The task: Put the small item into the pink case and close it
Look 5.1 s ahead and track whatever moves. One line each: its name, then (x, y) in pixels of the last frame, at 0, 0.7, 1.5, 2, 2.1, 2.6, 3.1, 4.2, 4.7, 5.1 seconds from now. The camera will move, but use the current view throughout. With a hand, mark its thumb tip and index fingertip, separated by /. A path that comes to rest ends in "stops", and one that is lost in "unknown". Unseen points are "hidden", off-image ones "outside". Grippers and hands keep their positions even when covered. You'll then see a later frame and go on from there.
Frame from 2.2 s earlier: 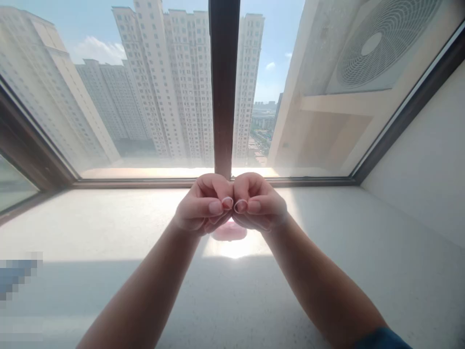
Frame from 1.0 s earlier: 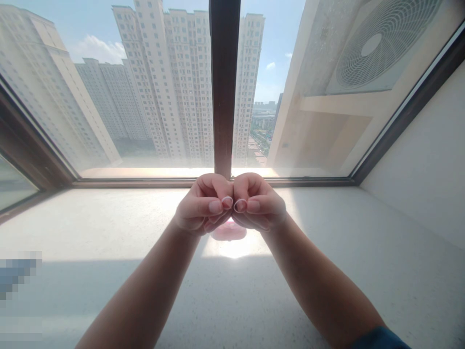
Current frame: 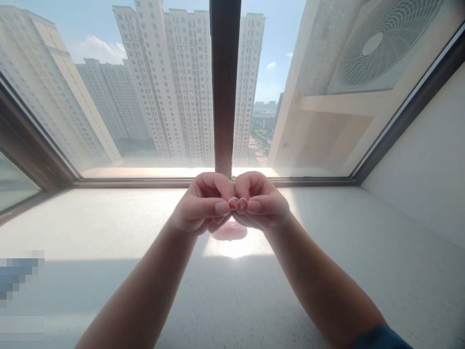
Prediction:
small thin ring: (233, 204) (242, 181) (242, 179) (244, 177) (244, 176) (231, 163) (223, 156) (231, 177) stops
small thin ring: (242, 205) (246, 182) (246, 178) (248, 176) (247, 175) hidden hidden hidden hidden hidden
left hand: (232, 206)/(232, 209) (247, 187)/(242, 186) (247, 185)/(242, 186) (245, 182)/(241, 185) (245, 181)/(241, 184) (233, 165)/(231, 175) (221, 160)/(224, 162) (228, 179)/(228, 180) (232, 183)/(232, 184) (232, 180)/(232, 180)
right hand: (244, 205)/(243, 205) (251, 190)/(251, 190) (249, 186)/(253, 185) (250, 187)/(250, 183) (247, 187)/(250, 183) (243, 181)/(234, 169) (234, 190)/(220, 161) (240, 179)/(232, 172) (239, 182)/(228, 182) (236, 181)/(229, 185)

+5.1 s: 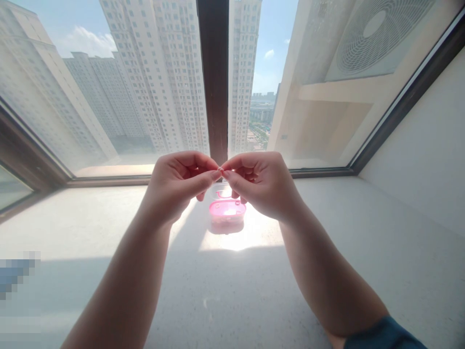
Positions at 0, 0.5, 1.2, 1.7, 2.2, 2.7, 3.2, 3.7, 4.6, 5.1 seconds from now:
small thin ring: (221, 172) (221, 174) (224, 173) (225, 182) hidden hidden hidden hidden hidden hidden
left hand: (221, 174)/(221, 174) (221, 177)/(221, 178) (226, 179)/(222, 179) (228, 184)/(220, 187) (225, 173)/(225, 170) (224, 176)/(221, 182) (213, 206)/(213, 212) (216, 211)/(216, 214) stops
right hand: (225, 174)/(219, 179) (226, 173)/(219, 174) (229, 174)/(225, 177) (229, 188)/(228, 190) (226, 178)/(229, 179) (227, 176)/(225, 178) (231, 174)/(226, 176) stops

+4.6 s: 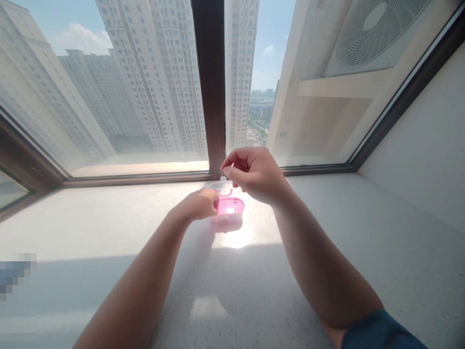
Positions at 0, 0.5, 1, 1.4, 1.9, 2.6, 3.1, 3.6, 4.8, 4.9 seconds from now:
left hand: (214, 211)/(214, 213) (213, 210)/(214, 212) (213, 211)/(215, 213) (205, 196)/(207, 200) (207, 178)/(204, 178) (205, 179)/(214, 185) (208, 179)/(216, 186) (201, 180)/(215, 185) (213, 200)/(218, 198) (213, 202)/(219, 198)
right hand: (231, 173)/(224, 175) (230, 173)/(224, 176) (229, 173)/(224, 177) (229, 171)/(224, 176) (237, 158)/(239, 158) (238, 166)/(230, 178) (238, 167)/(229, 178) (238, 169)/(231, 176) (232, 177)/(227, 178) (227, 178)/(226, 178)

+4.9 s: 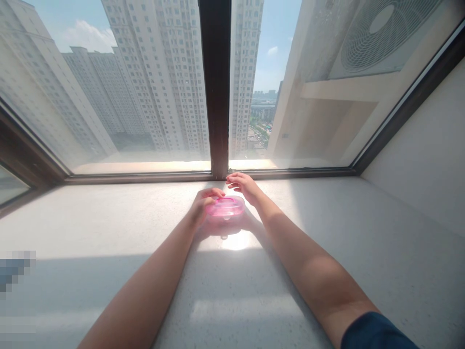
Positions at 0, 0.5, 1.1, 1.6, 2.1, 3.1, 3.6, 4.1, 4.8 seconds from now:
pink plastic case with clear lid: (225, 211) (221, 211) (216, 208) (210, 200) (208, 199) (209, 199) (209, 199) (214, 197) (216, 196)
left hand: (215, 203)/(221, 199) (215, 206)/(224, 197) (213, 201)/(215, 194) (209, 188)/(214, 188) (209, 189)/(214, 188) (209, 189)/(213, 188) (210, 190)/(214, 187) (210, 188)/(214, 186) (217, 200)/(218, 187)
right hand: (230, 179)/(228, 179) (216, 188)/(221, 196) (212, 187)/(220, 194) (210, 182)/(214, 184) (209, 190)/(212, 191) (206, 193)/(209, 187) (205, 192)/(209, 189) (220, 196)/(214, 189) (221, 204)/(217, 188)

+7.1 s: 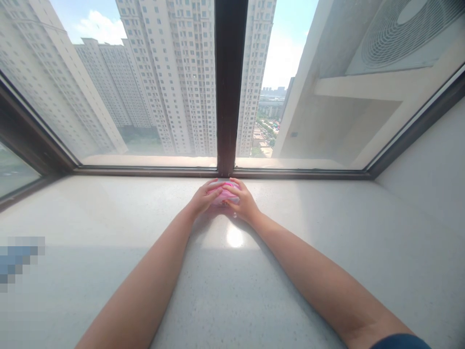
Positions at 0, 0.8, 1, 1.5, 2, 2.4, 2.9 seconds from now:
pink plastic case with clear lid: (225, 193) (224, 194) (225, 195) (226, 196) (250, 179) (274, 178) (277, 180)
left hand: (223, 190)/(227, 183) (220, 191)/(216, 180) (222, 192)/(220, 184) (221, 192)/(220, 183) (207, 184)/(206, 182) (204, 184)/(202, 185) (204, 183)/(204, 189)
right hand: (226, 201)/(222, 186) (226, 203)/(229, 179) (227, 203)/(228, 182) (229, 210)/(228, 181) (252, 188)/(256, 170) (272, 184)/(281, 171) (269, 187)/(287, 174)

